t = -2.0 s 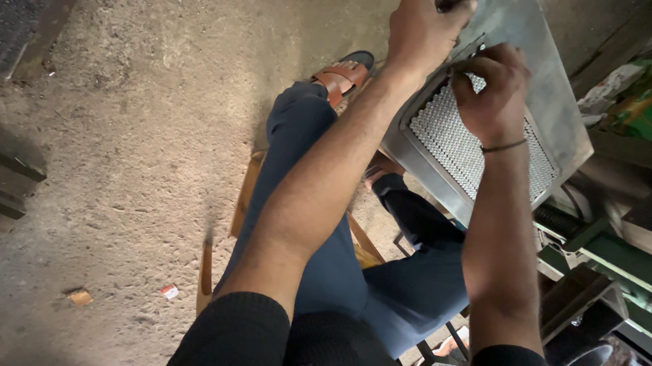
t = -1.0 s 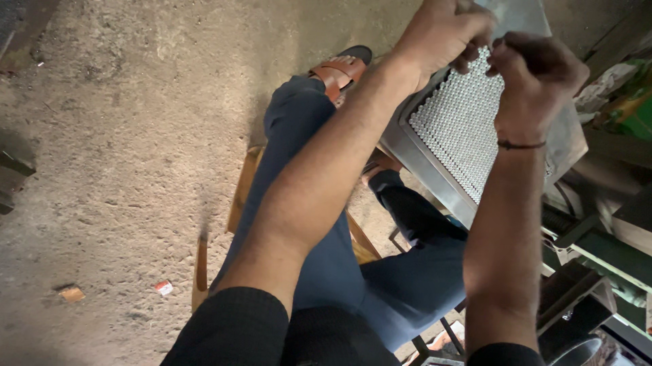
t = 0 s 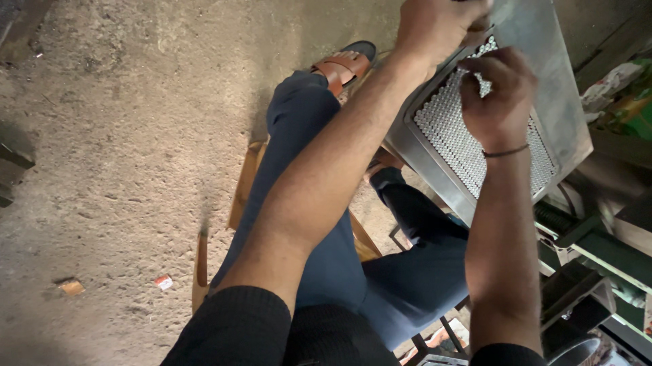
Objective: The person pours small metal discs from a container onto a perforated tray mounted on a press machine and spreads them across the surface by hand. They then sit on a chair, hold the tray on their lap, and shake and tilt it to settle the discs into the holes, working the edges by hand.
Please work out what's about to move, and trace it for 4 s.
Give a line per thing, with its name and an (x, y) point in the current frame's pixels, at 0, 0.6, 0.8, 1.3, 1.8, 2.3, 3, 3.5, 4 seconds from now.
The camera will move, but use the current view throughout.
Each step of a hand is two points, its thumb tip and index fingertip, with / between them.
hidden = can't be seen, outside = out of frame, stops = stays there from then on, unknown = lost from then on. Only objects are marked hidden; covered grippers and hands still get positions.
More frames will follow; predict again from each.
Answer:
left hand: outside/(490, 2) (495, 11)/(488, 33) (493, 10)/(489, 34) outside/(494, 9) outside/(490, 8) (503, 20)/(505, 33) outside/(497, 7) outside/(495, 8) outside/(506, 25)
right hand: (478, 74)/(469, 65) (493, 48)/(496, 40) (495, 55)/(490, 46) (482, 71)/(481, 68) (463, 94)/(452, 82) (512, 54)/(513, 37) (464, 84)/(463, 78) (457, 97)/(450, 90) (505, 68)/(504, 58)

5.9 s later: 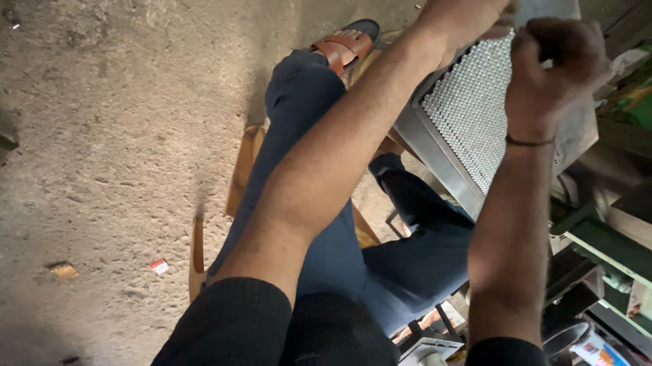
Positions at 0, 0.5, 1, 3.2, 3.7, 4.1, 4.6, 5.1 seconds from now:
metal tray filled with small discs: (493, 105) (493, 105) (493, 105) (490, 115) (480, 115) (479, 119) (475, 116) (474, 117)
left hand: outside/(518, 8) outside/(513, 0) outside/(514, 6) (469, 30)/(446, 32) (395, 65)/(386, 46) (387, 65)/(385, 47) (371, 66)/(375, 42) (370, 64)/(373, 44)
right hand: (524, 42)/(527, 33) (447, 94)/(434, 84) (448, 99)/(437, 93) (535, 184)/(542, 174) (513, 198)/(518, 188) (503, 189)/(507, 183) stops

